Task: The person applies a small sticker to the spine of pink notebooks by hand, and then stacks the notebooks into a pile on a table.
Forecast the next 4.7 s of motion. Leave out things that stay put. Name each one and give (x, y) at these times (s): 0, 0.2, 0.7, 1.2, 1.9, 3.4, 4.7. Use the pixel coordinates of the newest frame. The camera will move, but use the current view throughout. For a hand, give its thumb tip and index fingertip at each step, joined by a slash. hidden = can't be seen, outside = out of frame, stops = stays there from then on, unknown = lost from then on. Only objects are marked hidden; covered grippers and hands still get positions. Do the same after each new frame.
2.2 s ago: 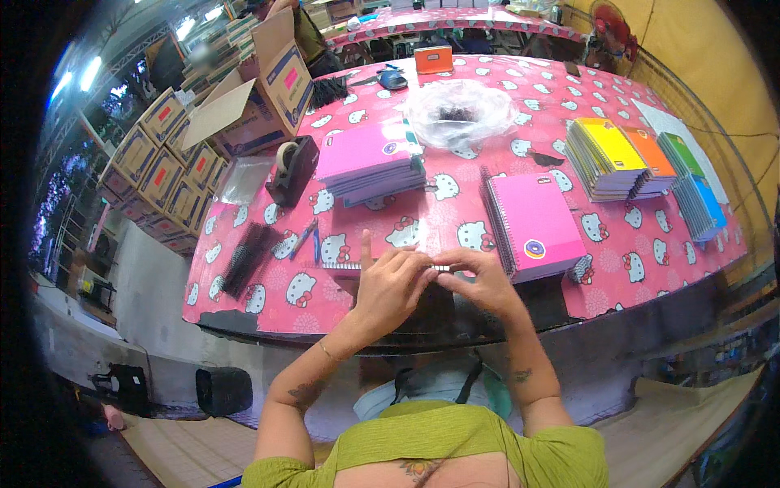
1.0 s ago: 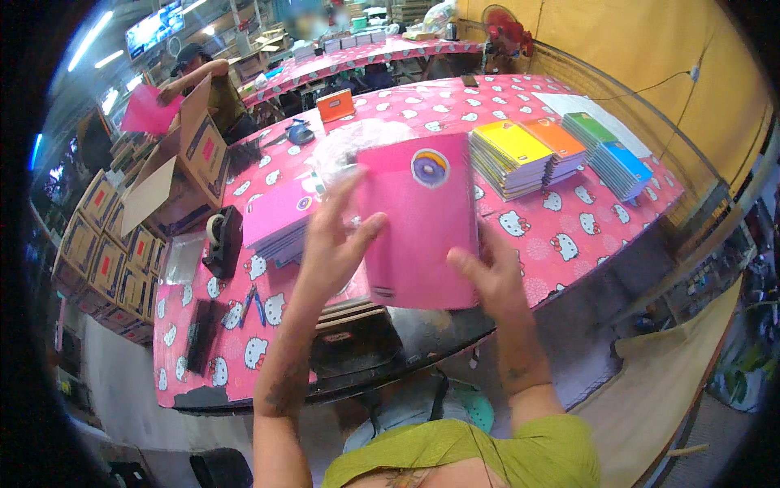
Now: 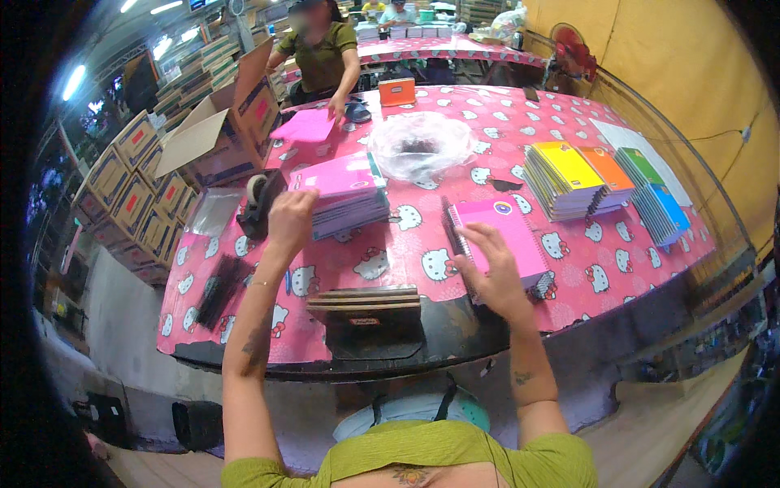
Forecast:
pink notebook with donut cover: (335, 178) (382, 234) (360, 299) (361, 299) (355, 299) (357, 300) (361, 294)
black spiral binding coil: hidden hidden hidden hidden (274, 297) (294, 301) (316, 293)
left hand: (311, 204)/(316, 192) (330, 224)/(340, 206) (336, 299)/(338, 280) (251, 287)/(233, 275) (289, 295)/(284, 280) (330, 299)/(314, 275) (383, 329)/(348, 286)
right hand: (456, 259)/(463, 225) (419, 271)/(434, 233) (391, 310)/(397, 275) (394, 307)/(401, 277) (325, 305)/(325, 294) (351, 303)/(343, 290) (374, 295)/(366, 283)

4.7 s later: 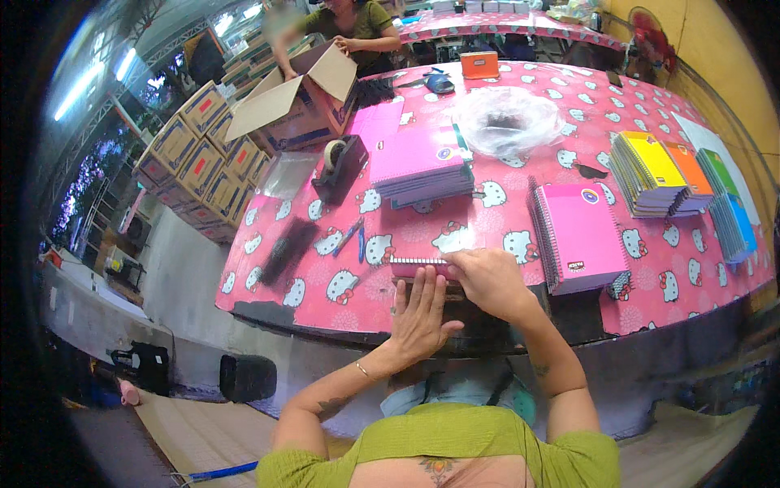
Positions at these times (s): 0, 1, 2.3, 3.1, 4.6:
pink notebook with donut cover: (448, 270) (438, 274) (427, 277) (469, 253) (579, 228)
pink notebook with donut cover: (417, 154) (417, 154) (417, 154) (417, 154) (463, 253)
black spiral binding coil: (396, 261) (402, 261) (419, 270) hidden hidden
left hand: (459, 307)/(431, 258) (468, 304)/(447, 252) (473, 278)/(467, 255) (444, 250)/(460, 234) (457, 252)/(475, 228)
right hand: (456, 270)/(450, 257) (467, 281)/(464, 267) (478, 285)/(472, 267) (542, 265)/(561, 240) (496, 279)/(504, 260)

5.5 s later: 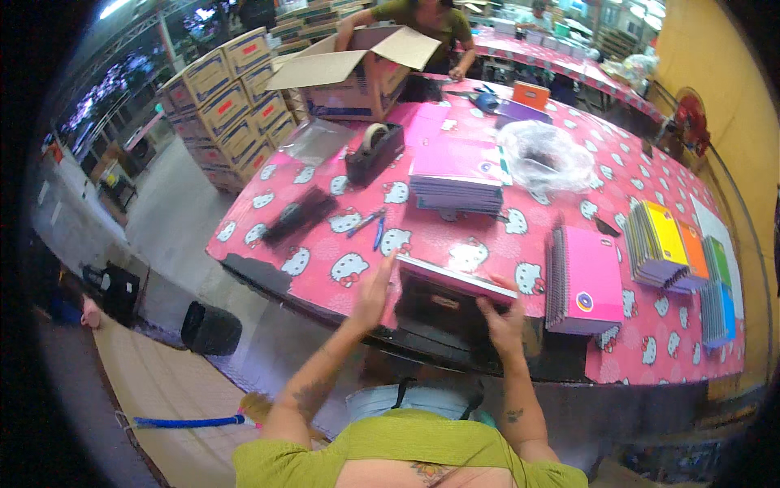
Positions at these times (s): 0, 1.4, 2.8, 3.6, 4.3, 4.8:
pink notebook with donut cover: (455, 282) (468, 286) (471, 285) (468, 282) stops
black spiral binding coil: hidden (370, 267) (381, 267) (390, 262) (403, 264) (417, 260)
left hand: (378, 264)/(377, 245) (398, 274)/(398, 261) (415, 277)/(413, 262) (428, 274)/(419, 258) (443, 304)/(423, 253) (451, 300)/(435, 249)
right hand: (475, 301)/(493, 277) (422, 275)/(427, 271) (429, 279)/(431, 270) (447, 277)/(446, 273) (476, 288)/(465, 275) (469, 290)/(465, 273)

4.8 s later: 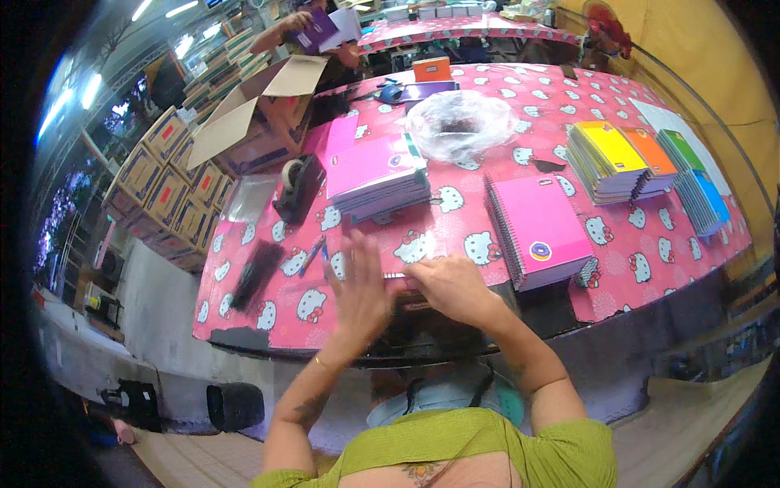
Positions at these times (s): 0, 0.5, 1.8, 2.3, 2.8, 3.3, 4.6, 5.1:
pink notebook with donut cover: (412, 283) (411, 280) (389, 282) (386, 287) (397, 286) (560, 208) (540, 220) (540, 220)
pink notebook with donut cover: (369, 165) (369, 165) (369, 165) (369, 165) (369, 165) (369, 165) (383, 196) (415, 271)
black spiral binding coil: (360, 277) (373, 275) (374, 278) (379, 281) hidden hidden hidden hidden
left hand: (408, 301)/(371, 260) (420, 294)/(381, 250) (435, 280)/(397, 232) (429, 282)/(426, 274) (398, 282)/(409, 269) (555, 164)/(553, 134) (361, 187)/(373, 161) (412, 266)/(433, 239)
right hand: (419, 286)/(408, 271) (447, 285)/(445, 267) (431, 290)/(429, 281) (445, 280)/(439, 268) (442, 273)/(450, 255) (588, 187)/(580, 165) (456, 254)/(483, 215) (448, 287)/(453, 269)

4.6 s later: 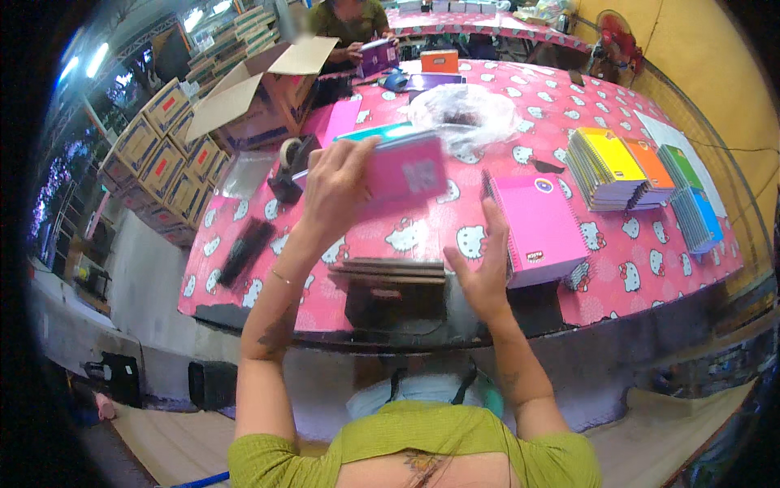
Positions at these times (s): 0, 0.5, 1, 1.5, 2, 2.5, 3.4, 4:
pink notebook with donut cover: (384, 178) (411, 256) (380, 273) (375, 271) (399, 266) stops
black spiral binding coil: hidden hidden hidden hidden (294, 270) (308, 283) (312, 274) (331, 270)
left hand: (363, 168)/(378, 143) (407, 250)/(431, 225) (336, 272)/(329, 253) (260, 257)/(254, 253) (309, 268)/(303, 252) (330, 286)/(327, 276) (347, 276)/(344, 260) (388, 302)/(352, 264)
right hand: (451, 244)/(482, 207) (440, 276)/(446, 259) (411, 283)/(432, 241) (395, 278)/(419, 232) (353, 268)/(356, 261) (350, 273)/(361, 268) (367, 274)/(365, 263) (385, 266)/(374, 257)

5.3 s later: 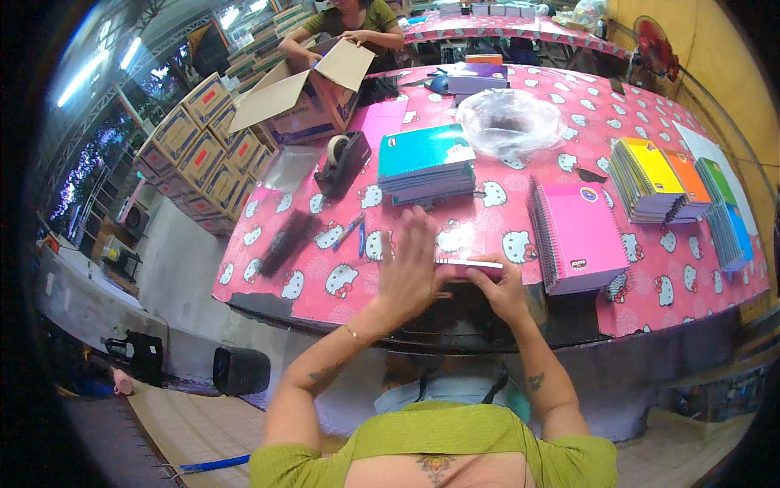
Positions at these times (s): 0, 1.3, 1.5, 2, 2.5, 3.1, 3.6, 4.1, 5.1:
pink notebook with donut cover: (442, 268) (428, 267) (426, 269) (425, 270) (427, 267) (583, 226) stops
teal notebook: (424, 151) (424, 151) (424, 151) (424, 151) (424, 151) (424, 151) (424, 151) (487, 236) (441, 269)
left hand: (451, 271)/(425, 222) (477, 292)/(457, 239) (482, 316)/(466, 264) (464, 275)/(464, 262) (438, 280)/(449, 259) (545, 240)/(565, 238) (430, 165)/(435, 148) (442, 214)/(454, 197) (389, 277)/(372, 252)
right hand: (466, 274)/(469, 263) (462, 283)/(454, 268) (461, 286)/(454, 271) (486, 276)/(480, 264) (485, 271)/(489, 262) (622, 263)/(623, 252) (665, 283)/(667, 270) (507, 268)/(520, 241) (457, 287)/(476, 249)

